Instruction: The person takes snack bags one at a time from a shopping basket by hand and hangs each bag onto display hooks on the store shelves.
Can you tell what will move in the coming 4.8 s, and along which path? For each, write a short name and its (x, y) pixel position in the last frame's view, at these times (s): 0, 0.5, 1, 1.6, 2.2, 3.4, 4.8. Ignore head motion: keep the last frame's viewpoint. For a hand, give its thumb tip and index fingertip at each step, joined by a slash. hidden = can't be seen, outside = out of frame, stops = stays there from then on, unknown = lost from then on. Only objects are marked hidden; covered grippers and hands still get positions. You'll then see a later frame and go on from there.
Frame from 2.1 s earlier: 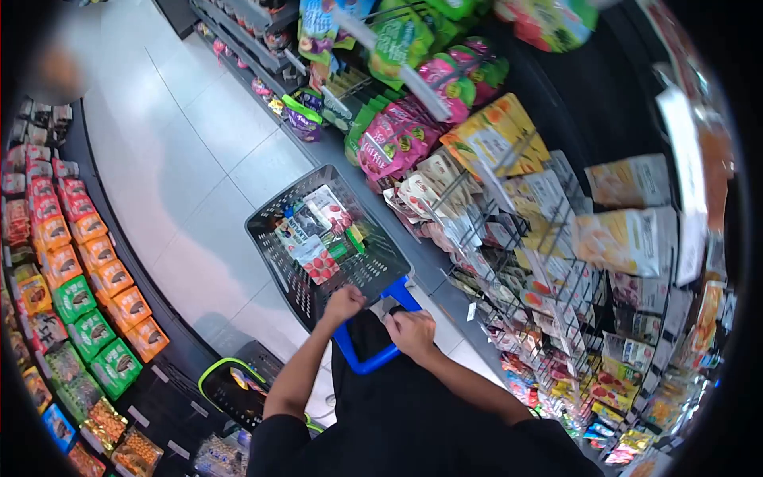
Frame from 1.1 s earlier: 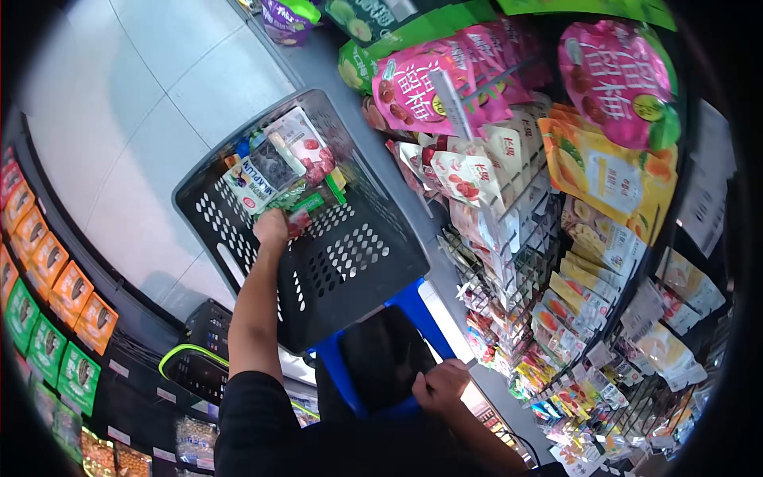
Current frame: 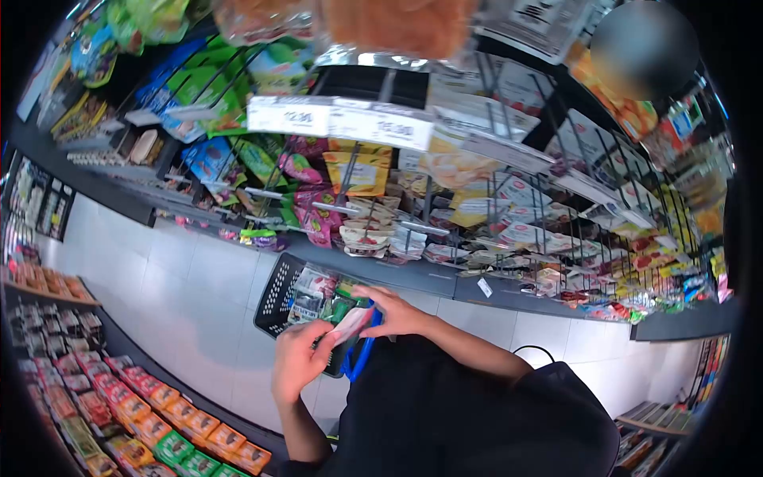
white dried strawberry bag: (348, 326) (406, 297) (461, 283) (524, 252) (551, 211) (536, 178) (525, 165)
left hand: (335, 334)/(330, 332) (361, 268)/(357, 259) (450, 281)/(447, 270) (530, 228)/(521, 219) (558, 187)/(548, 170) (521, 171)/(502, 162) (350, 335)/(353, 349)
right hand: (366, 335)/(357, 289) (421, 325)/(414, 319) (471, 299)/(462, 289) (540, 246)/(529, 241) (565, 211)/(554, 203) (554, 180)/(549, 178) (367, 331)/(367, 324)

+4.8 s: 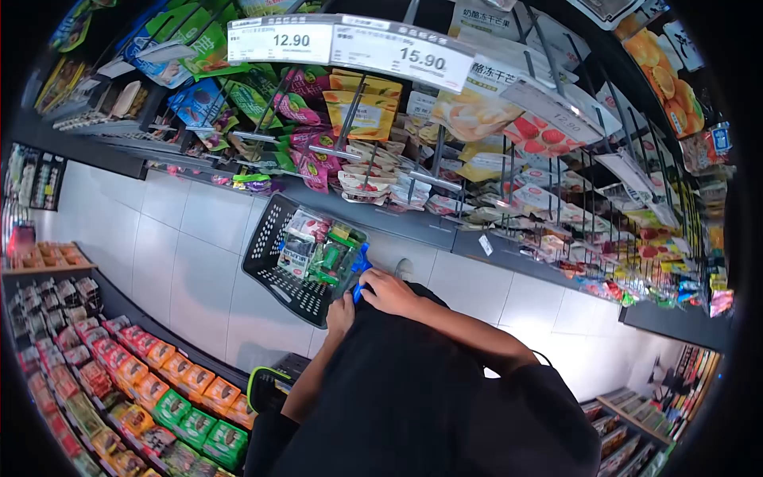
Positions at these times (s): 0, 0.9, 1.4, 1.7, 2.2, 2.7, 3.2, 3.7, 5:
dark shopping basket with blue handle: (306, 260) (291, 246) (299, 244) (300, 249) (299, 259) (279, 248) stops
white Milk Plum bag: (296, 253) (296, 253) (296, 253) (291, 256) (299, 243) (330, 239) (361, 256) (392, 241) (558, 260)
left hand: (346, 291)/(348, 304) (302, 263)/(300, 263) (304, 236)/(304, 231) (302, 245)/(300, 245) (273, 251)/(272, 255) (300, 275)/(301, 264) (334, 274)/(342, 264) (409, 270)/(397, 250) (570, 261)/(566, 248)
right hand: (364, 289)/(365, 282) (332, 277)/(338, 279) (336, 280)/(338, 279) (335, 275)/(338, 277) (327, 274)/(338, 276) (348, 252)/(357, 248) (390, 263)/(378, 258) (436, 291)/(421, 272) (587, 267)/(580, 257)

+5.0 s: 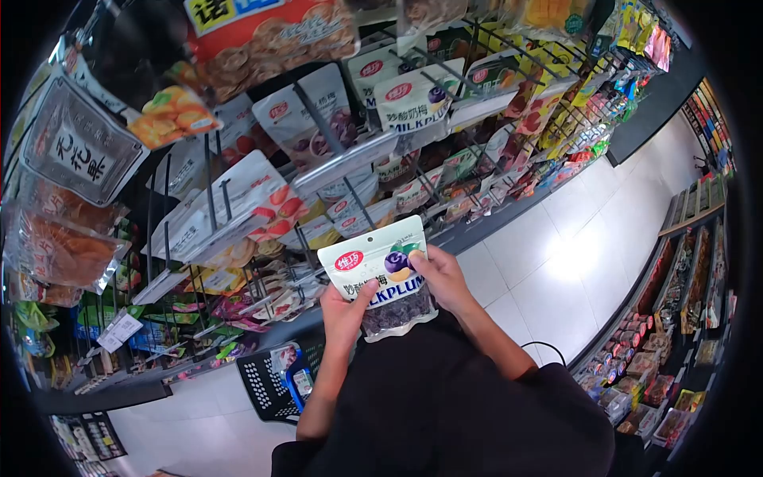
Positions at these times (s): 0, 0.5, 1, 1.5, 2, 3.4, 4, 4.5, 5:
dark shopping basket with blue handle: (281, 379) (281, 379) (281, 379) (281, 379) (281, 379) (289, 382) (300, 380) (296, 382) (294, 380)
white Milk Plum bag: (381, 279) (436, 191) (452, 152) (453, 144) (432, 132) (420, 125) stops
left hand: (372, 282)/(366, 270) (433, 150)/(414, 154) (447, 119)/(423, 117) (449, 99)/(427, 111) (431, 86)/(412, 96) (312, 399)/(299, 404) (320, 393)/(320, 398) (318, 391)/(322, 393) (297, 383)/(302, 383)
right hand: (414, 258)/(403, 253) (472, 173)/(456, 167) (485, 136)/(470, 126) (489, 126)/(476, 121) (458, 150)/(465, 119) (364, 340)/(363, 340) (330, 385)/(328, 385) (294, 397)/(290, 392) (297, 396)/(300, 396)

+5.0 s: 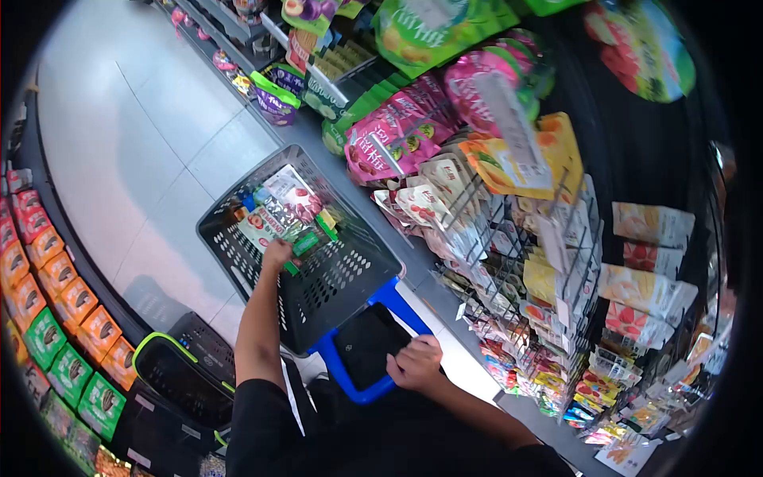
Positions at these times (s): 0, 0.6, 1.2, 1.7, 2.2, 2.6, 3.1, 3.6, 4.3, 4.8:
white and red jujube bag: (293, 193) (293, 190) (339, 261) (524, 401) (545, 402) (561, 407) (568, 391) (562, 410) (554, 420) (543, 394)
left hand: (288, 244)/(290, 250) (298, 212)/(300, 207) (335, 276)/(336, 261) (503, 425)/(516, 409) (530, 417)/(541, 408) (547, 420)/(567, 397) (565, 380)/(556, 380) (553, 417)/(563, 390) (562, 413)/(560, 409) (554, 388)/(552, 378)
right hand: (392, 356)/(405, 366) (389, 353)/(398, 359) (392, 356)/(404, 364) (519, 369)/(482, 367) (543, 411)/(542, 396) (552, 423)/(556, 408) (556, 419)/(567, 409) (560, 421)/(559, 409) (554, 419)/(551, 413) (551, 392)/(547, 387)

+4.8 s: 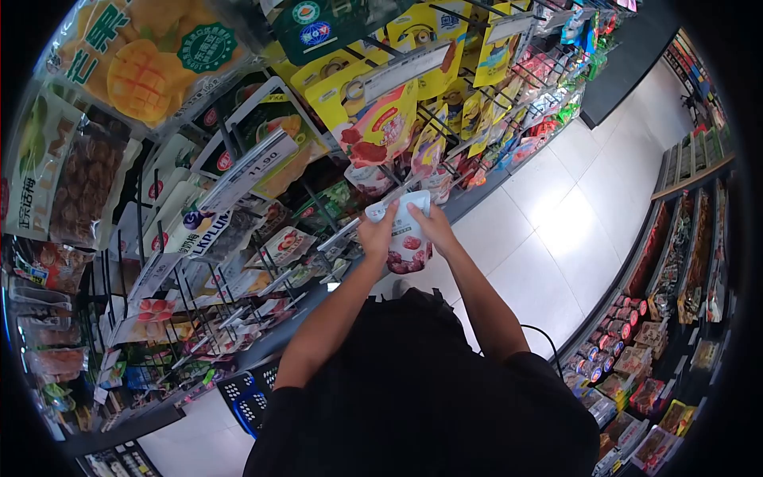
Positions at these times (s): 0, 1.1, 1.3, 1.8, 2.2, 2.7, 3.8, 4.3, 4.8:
dark shopping basket with blue handle: (253, 396) (253, 396) (253, 396) (253, 396) (253, 396) (265, 398) (296, 387) (336, 369) (380, 330)
white and red jujube bag: (403, 231) (399, 204) (394, 198) (384, 190) stops
left hand: (395, 205)/(383, 206) (382, 185)/(379, 187) (380, 182)/(373, 189) (380, 204)/(373, 205) (299, 346)/(290, 345) (248, 412)/(231, 419) (294, 395)/(294, 401) (353, 361)/(350, 359) (453, 318)/(446, 317)
right hand: (411, 206)/(408, 206) (405, 178)/(405, 178) (399, 174)/(403, 174) (399, 177)/(404, 173) (409, 255)/(403, 259) (385, 319)/(379, 324) (441, 343)/(435, 348) (462, 339)/(458, 342) (449, 341)/(450, 336)

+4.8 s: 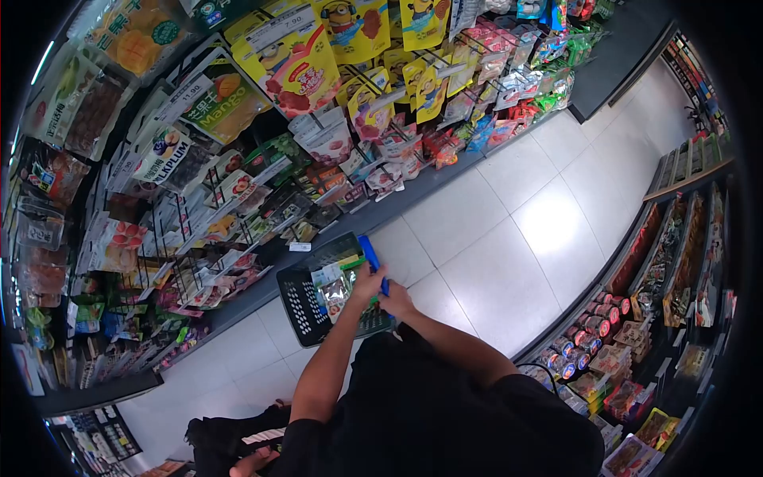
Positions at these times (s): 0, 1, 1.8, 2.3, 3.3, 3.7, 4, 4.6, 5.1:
dark shopping basket with blue handle: (334, 291) (441, 252) (449, 240) (421, 268) (401, 277) (397, 271) (403, 254) (415, 232) (417, 246)
left hand: (384, 268)/(379, 268) (321, 350)/(324, 352) (284, 318)/(289, 318) (274, 321)/(277, 321) (273, 325)/(274, 326) (274, 320)/(276, 321) (273, 315)/(275, 315) (350, 274)/(360, 263) (344, 312)/(337, 300)
right hand: (380, 293)/(383, 288) (524, 270)/(523, 271) (437, 278)/(436, 278) (388, 305)/(390, 299) (359, 324)/(373, 326) (369, 347)/(382, 344) (374, 323)/(386, 322) (363, 288)/(374, 288) (387, 274)/(382, 277)

